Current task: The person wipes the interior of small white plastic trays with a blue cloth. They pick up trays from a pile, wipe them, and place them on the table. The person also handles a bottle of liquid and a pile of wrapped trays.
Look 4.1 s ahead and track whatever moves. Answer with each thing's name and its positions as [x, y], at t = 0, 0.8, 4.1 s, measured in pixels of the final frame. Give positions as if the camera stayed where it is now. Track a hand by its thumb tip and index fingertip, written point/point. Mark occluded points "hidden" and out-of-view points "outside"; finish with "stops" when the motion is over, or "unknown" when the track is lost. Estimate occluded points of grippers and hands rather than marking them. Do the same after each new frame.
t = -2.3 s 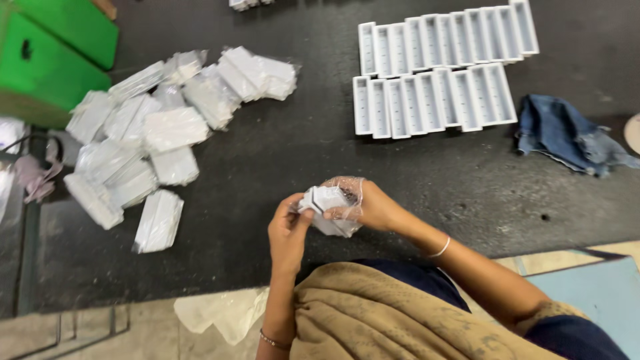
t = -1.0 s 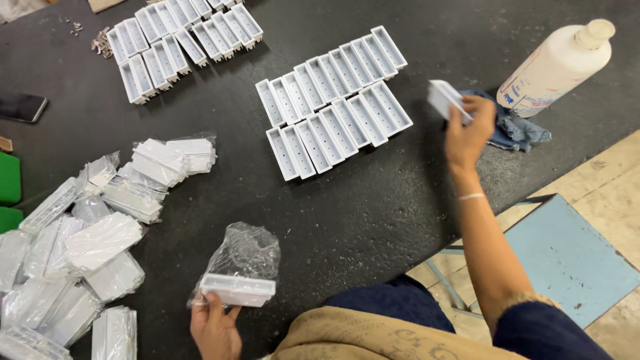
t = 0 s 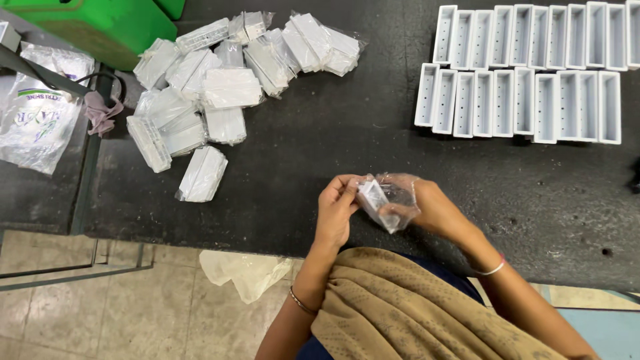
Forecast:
white plastic tray: [378, 203] [368, 212] outside
clear plastic wrapper: [390, 200] [344, 199] hidden
left hand: [353, 179]/[361, 178] [335, 190]/[335, 184] [255, 228]/[250, 233]
right hand: [382, 211]/[382, 177] [382, 233]/[381, 213] [554, 209]/[561, 196]

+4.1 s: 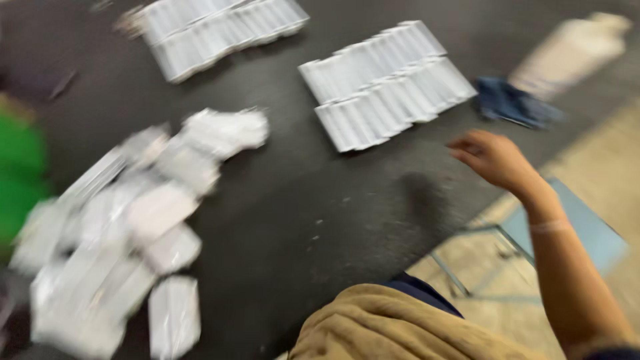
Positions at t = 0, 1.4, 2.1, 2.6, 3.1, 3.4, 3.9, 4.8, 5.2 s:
wrapped pack of white trays: [174, 316] [174, 316] [174, 316] [168, 316] [160, 321] [168, 304] [161, 316] [167, 312] [168, 312]
wrapped pack of white trays: [243, 130] [243, 130] [243, 130] [228, 136] [266, 169] [280, 200] [112, 294] [118, 296] [118, 296]
wrapped pack of white trays: [38, 238] [38, 238] [38, 238] [38, 238] [38, 238] [38, 238] [38, 238] [59, 234] [54, 258]
left hand: [238, 334]/[234, 344] [345, 143]/[309, 127] [345, 158]/[309, 143] [201, 316]/[137, 335] [192, 327]/[139, 333] [195, 312]/[147, 307] [198, 308]/[120, 331] [194, 309]/[113, 333] [188, 314]/[115, 335]
right hand: [455, 155]/[452, 145] [289, 94]/[296, 63] [286, 97]/[299, 67] [218, 160]/[193, 106] [283, 190]/[255, 136] [306, 219]/[271, 172] [166, 298]/[98, 251] [113, 237]/[55, 218] [86, 236]/[61, 209]

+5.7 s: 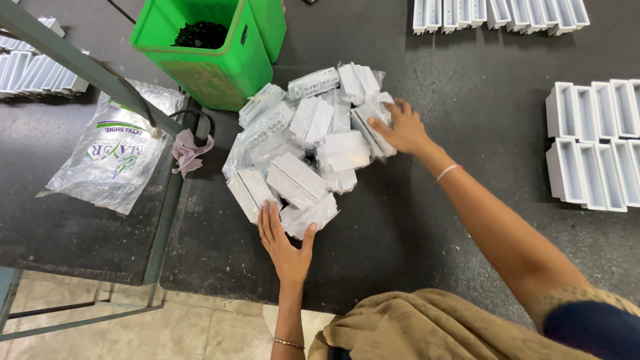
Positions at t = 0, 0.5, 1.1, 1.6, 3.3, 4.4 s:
wrapped pack of white trays: [360, 83] [360, 83] [358, 82] [333, 92] hidden hidden
left hand: [315, 224]/[273, 203] [306, 222]/[273, 204] [386, 85]/[352, 56] [336, 94]/[303, 56] [307, 198]/[285, 189] outside
right hand: [370, 124]/[386, 104] [386, 117]/[387, 108] [432, 213]/[437, 194] [436, 209]/[439, 191] [535, 267]/[535, 257] outside

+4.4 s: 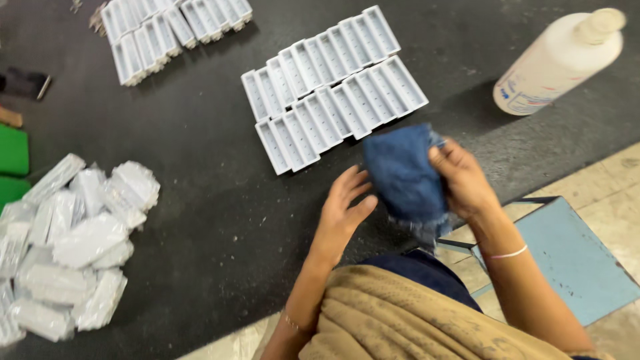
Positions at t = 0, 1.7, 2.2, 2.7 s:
blue denim cloth: [408, 178] outside hidden hidden
white plastic bottle: [555, 64] [543, 64] [493, 104] hidden
white plastic tray: [272, 147] [272, 147] [271, 147] [247, 208]
left hand: [369, 200]/[358, 170] [350, 200]/[334, 173] [291, 176]/[278, 163] [257, 237]/[252, 233]
right hand: [434, 152]/[425, 150] [586, 23]/[615, 16] unknown

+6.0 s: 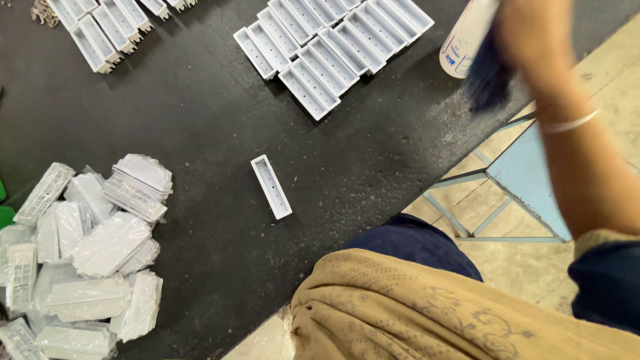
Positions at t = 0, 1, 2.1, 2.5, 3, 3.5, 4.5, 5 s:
blue denim cloth: [490, 72] [347, 195] [299, 190] [288, 176] [289, 172] [347, 191] [298, 157] [330, 174]
white plastic tray: [271, 187] [271, 187] [276, 182] [277, 184] [278, 182] [274, 169] [271, 182] [269, 166]
left hand: outside/[91, 310] [247, 196]/[244, 189] [275, 174]/[261, 163] [274, 174]/[260, 162] [273, 171]/[260, 159] [288, 178]/[266, 162] [290, 172]/[278, 160] [280, 172]/[251, 160]
right hand: [474, 8]/[475, 21] [335, 160]/[313, 181] [296, 195]/[288, 181] [277, 170]/[275, 158] [274, 164]/[272, 154] [328, 180]/[325, 166] [289, 154]/[285, 143] [309, 166]/[308, 150]

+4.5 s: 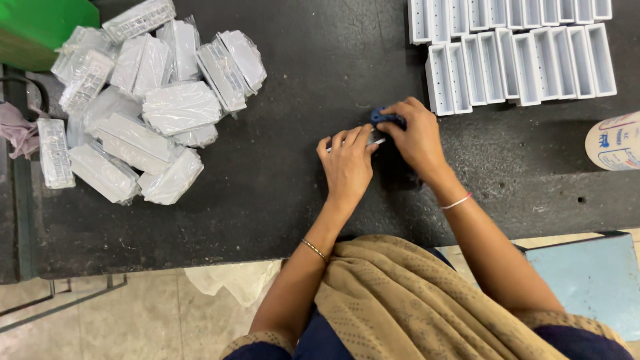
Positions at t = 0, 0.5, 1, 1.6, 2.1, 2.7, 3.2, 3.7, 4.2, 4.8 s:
blue denim cloth: [390, 135] [412, 170] [376, 113] [417, 210] [427, 169] [409, 159] [406, 178] [404, 124] [346, 192] [409, 115]
white plastic tray: [358, 144] [367, 128] [366, 126] [366, 121] [367, 137] [366, 136] [359, 132] [356, 144] [332, 134] [377, 162]
left hand: [373, 144]/[370, 126] [364, 138]/[345, 110] [364, 137]/[353, 114] [375, 135]/[350, 111] [366, 153]/[354, 112] [386, 162]/[352, 109] [364, 139]/[339, 115] [337, 118]/[362, 117] [292, 107]/[336, 98] [360, 132]/[384, 117]
right hand: [384, 127]/[387, 114] [399, 151]/[407, 136] [363, 97]/[370, 82] [401, 185]/[405, 171] [419, 143]/[428, 127] [394, 133]/[401, 120] [396, 153]/[399, 140] [401, 126]/[407, 101] [372, 199]/[344, 186] [405, 89]/[410, 65]

